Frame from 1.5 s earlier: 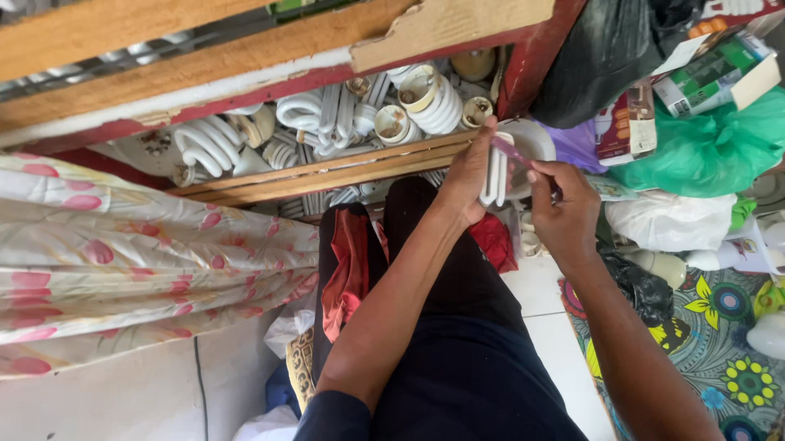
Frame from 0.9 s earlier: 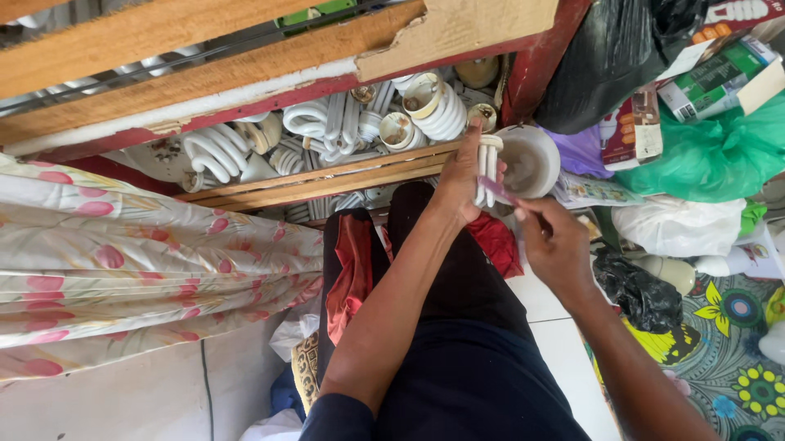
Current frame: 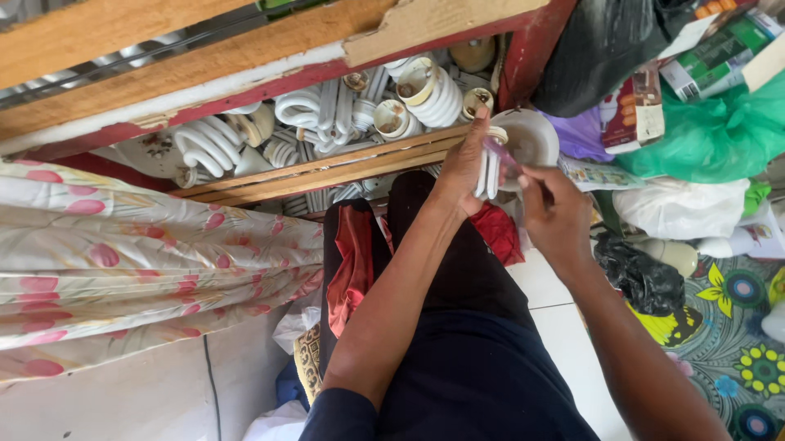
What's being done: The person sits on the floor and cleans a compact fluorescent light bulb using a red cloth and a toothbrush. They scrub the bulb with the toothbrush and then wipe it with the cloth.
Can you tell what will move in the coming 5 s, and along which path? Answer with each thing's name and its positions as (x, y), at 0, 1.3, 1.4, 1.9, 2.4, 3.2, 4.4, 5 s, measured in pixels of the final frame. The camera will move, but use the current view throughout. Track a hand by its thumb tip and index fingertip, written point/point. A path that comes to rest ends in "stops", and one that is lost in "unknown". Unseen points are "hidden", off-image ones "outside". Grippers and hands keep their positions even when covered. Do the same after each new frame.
white U-tube fluorescent bulb: (489, 164) (483, 152) (476, 152) (475, 155) (473, 153) (494, 156) (484, 152) (491, 161)
purple toothbrush: (515, 165) (501, 167) (495, 171) (498, 193) (522, 195) (509, 166) (503, 173) (507, 155)
left hand: (485, 111)/(503, 146) (454, 106)/(487, 132) (440, 107)/(471, 126) (436, 109)/(469, 130) (441, 114)/(469, 135) (461, 116)/(499, 137) (453, 107)/(488, 130) (473, 110)/(501, 142)
right hand: (527, 177)/(522, 168) (508, 182)/(502, 164) (507, 193)/(499, 175) (517, 222)/(510, 205) (535, 223)/(531, 200) (520, 190)/(511, 169) (512, 201)/(506, 177) (521, 173)/(516, 156)

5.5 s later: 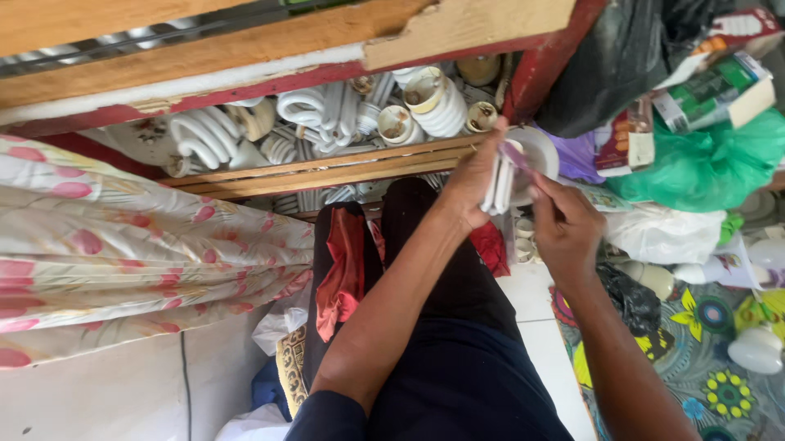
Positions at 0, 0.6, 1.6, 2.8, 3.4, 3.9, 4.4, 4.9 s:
purple toothbrush: (529, 170) (540, 186) (515, 201) (526, 195) (532, 175) (540, 173) (533, 172) (520, 199)
left hand: (507, 118)/(524, 157) (490, 125)/(512, 158) (493, 120)/(505, 151) (490, 122)/(517, 157) (503, 135)/(523, 173) (494, 128)/(523, 168) (496, 127)/(518, 163) (489, 121)/(514, 152)
right hand: (533, 186)/(534, 176) (545, 196)/(547, 188) (524, 211)/(520, 204) (532, 208)/(529, 198) (539, 186)/(539, 176) (544, 184)/(543, 176) (537, 183)/(537, 174) (525, 211)/(523, 204)

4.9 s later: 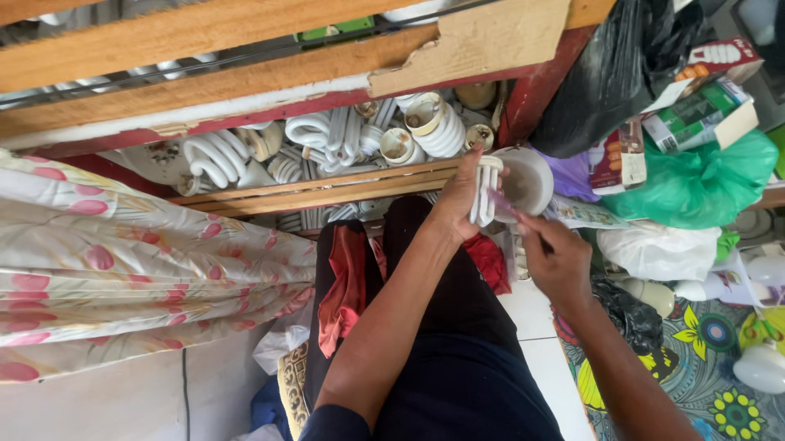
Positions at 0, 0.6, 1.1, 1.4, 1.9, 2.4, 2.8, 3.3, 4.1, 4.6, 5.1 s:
white U-tube fluorescent bulb: (486, 191) (489, 185) (498, 184) (498, 183) (490, 180) (497, 180) (491, 166) (500, 179) (503, 183) (503, 186) (495, 181)
purple toothbrush: (515, 214) (514, 234) (520, 229) (514, 219) (517, 228) (516, 215) (518, 219) (517, 212) (517, 219) (523, 233) (519, 241)
left hand: (484, 142)/(509, 170) (478, 136)/(492, 154) (487, 142)/(493, 153) (486, 146)/(508, 161) (477, 142)/(500, 155) (475, 147)/(504, 156) (469, 134)/(494, 143) (492, 143)/(502, 148) (490, 151)/(506, 156) (493, 152)/(502, 156) (490, 148)/(494, 147)
right hand: (520, 226)/(518, 220) (531, 255)/(533, 238) (527, 244)/(526, 232) (522, 229)/(520, 221) (534, 257)/(526, 251) (525, 230)/(516, 224) (538, 253)/(526, 253) (524, 226)/(514, 223) (526, 233)/(514, 227) (538, 264)/(527, 257) (539, 276)/(531, 267)

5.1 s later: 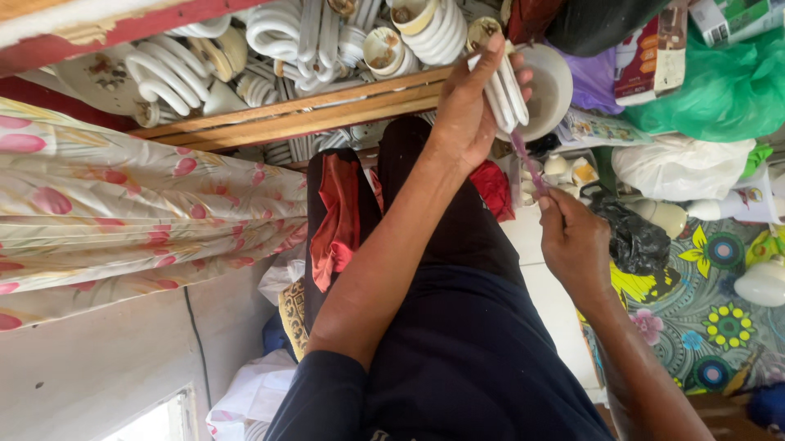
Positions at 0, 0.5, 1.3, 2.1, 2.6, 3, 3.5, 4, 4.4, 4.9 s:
white U-tube fluorescent bulb: (503, 89) (497, 86) (499, 80) (517, 101) (499, 93) (491, 93) (492, 97) (505, 105) (509, 94) (511, 90)
purple toothbrush: (527, 163) (526, 155) (529, 142) (531, 144) (533, 159) (537, 155) (526, 162) (521, 149) (532, 149) (539, 153)
left hand: (498, 43)/(502, 44) (495, 35)/(498, 43) (491, 23)/(503, 41) (513, 49)/(527, 67) (501, 41)/(505, 54) (492, 35)/(492, 48) (479, 41)/(491, 51) (498, 49)/(509, 62) (502, 39)/(509, 54) (510, 33)/(515, 48)
right hand: (548, 202)/(540, 193) (543, 193)/(538, 185) (541, 176)/(531, 167) (537, 162)/(521, 158) (548, 192)/(533, 189) (555, 197)/(544, 188) (544, 201)/(533, 192) (525, 157)/(516, 151) (536, 171)/(530, 166) (548, 181)/(539, 179)

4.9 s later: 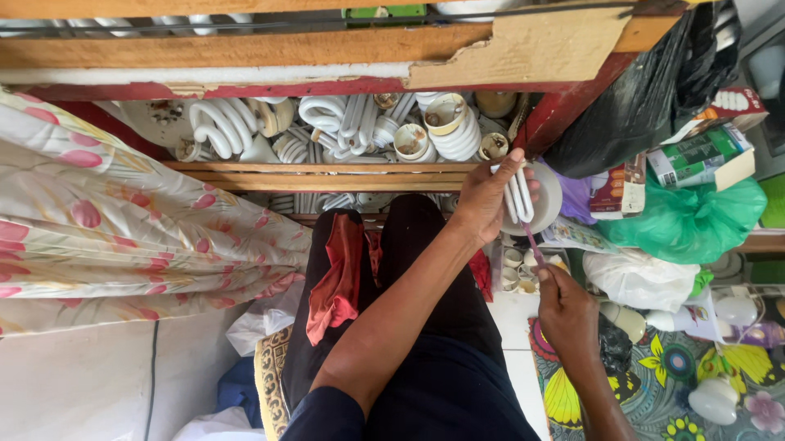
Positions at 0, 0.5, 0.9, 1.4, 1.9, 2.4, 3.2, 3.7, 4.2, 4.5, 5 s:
white U-tube fluorescent bulb: (516, 191) (516, 187) (518, 179) (515, 186) (521, 192) (517, 191) (516, 196) (519, 202) (515, 186) (510, 183) (504, 180)
purple toothbrush: (535, 246) (536, 239) (531, 220) (526, 223) (536, 229) (533, 238) stops
left hand: (521, 149)/(522, 160) (522, 145)/(513, 154) (515, 138)/(517, 143) (522, 145)/(515, 150) (532, 150)/(525, 156) (522, 146)/(519, 155) (522, 152)/(517, 162) (520, 163)/(521, 172) (515, 143)/(516, 153) (509, 140)/(509, 152) (499, 139)/(507, 150)
right hand: (541, 272)/(533, 268) (545, 262)/(535, 260) (535, 233)/(526, 229) (532, 234)/(523, 228) (541, 239)/(536, 226) (541, 258)/(535, 246) (531, 257)/(530, 245) (531, 245)/(529, 236) (541, 266)/(529, 258) (539, 275)/(529, 266) (543, 279)/(536, 262)

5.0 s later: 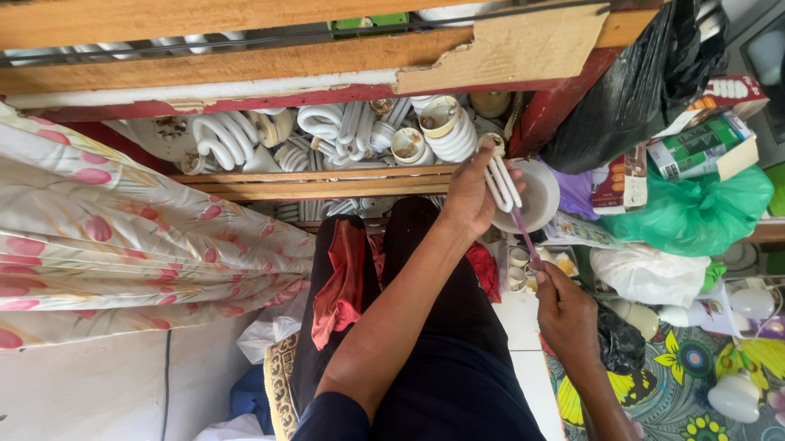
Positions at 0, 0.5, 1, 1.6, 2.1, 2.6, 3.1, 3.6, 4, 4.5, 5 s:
white U-tube fluorescent bulb: (499, 180) (510, 188) (508, 187) (504, 185) (510, 194) (493, 177) (518, 187) (509, 187) (502, 193) (504, 191) (498, 189)
purple toothbrush: (527, 240) (527, 227) (524, 227) (528, 231) (523, 230) (550, 235) (516, 207) (522, 209) (538, 205) (533, 203) (524, 201)
left hand: (491, 140)/(501, 151) (515, 147)/(502, 156) (514, 149)/(499, 158) (512, 144)/(502, 155) (511, 153)/(504, 161) (490, 140)/(485, 149) (499, 175)/(491, 168) (495, 190)/(478, 174) (498, 203)/(482, 177) (499, 205)/(485, 178) (494, 201)/(480, 176)
right hand: (543, 277)/(535, 260) (527, 236)/(526, 224) (528, 237)/(526, 225) (533, 247)/(531, 238) (529, 239)/(525, 230) (566, 266)/(554, 264) (530, 242)/(524, 215) (534, 248)/(527, 214) (550, 244)/(542, 213) (549, 242)/(535, 208) (541, 245)/(525, 209)

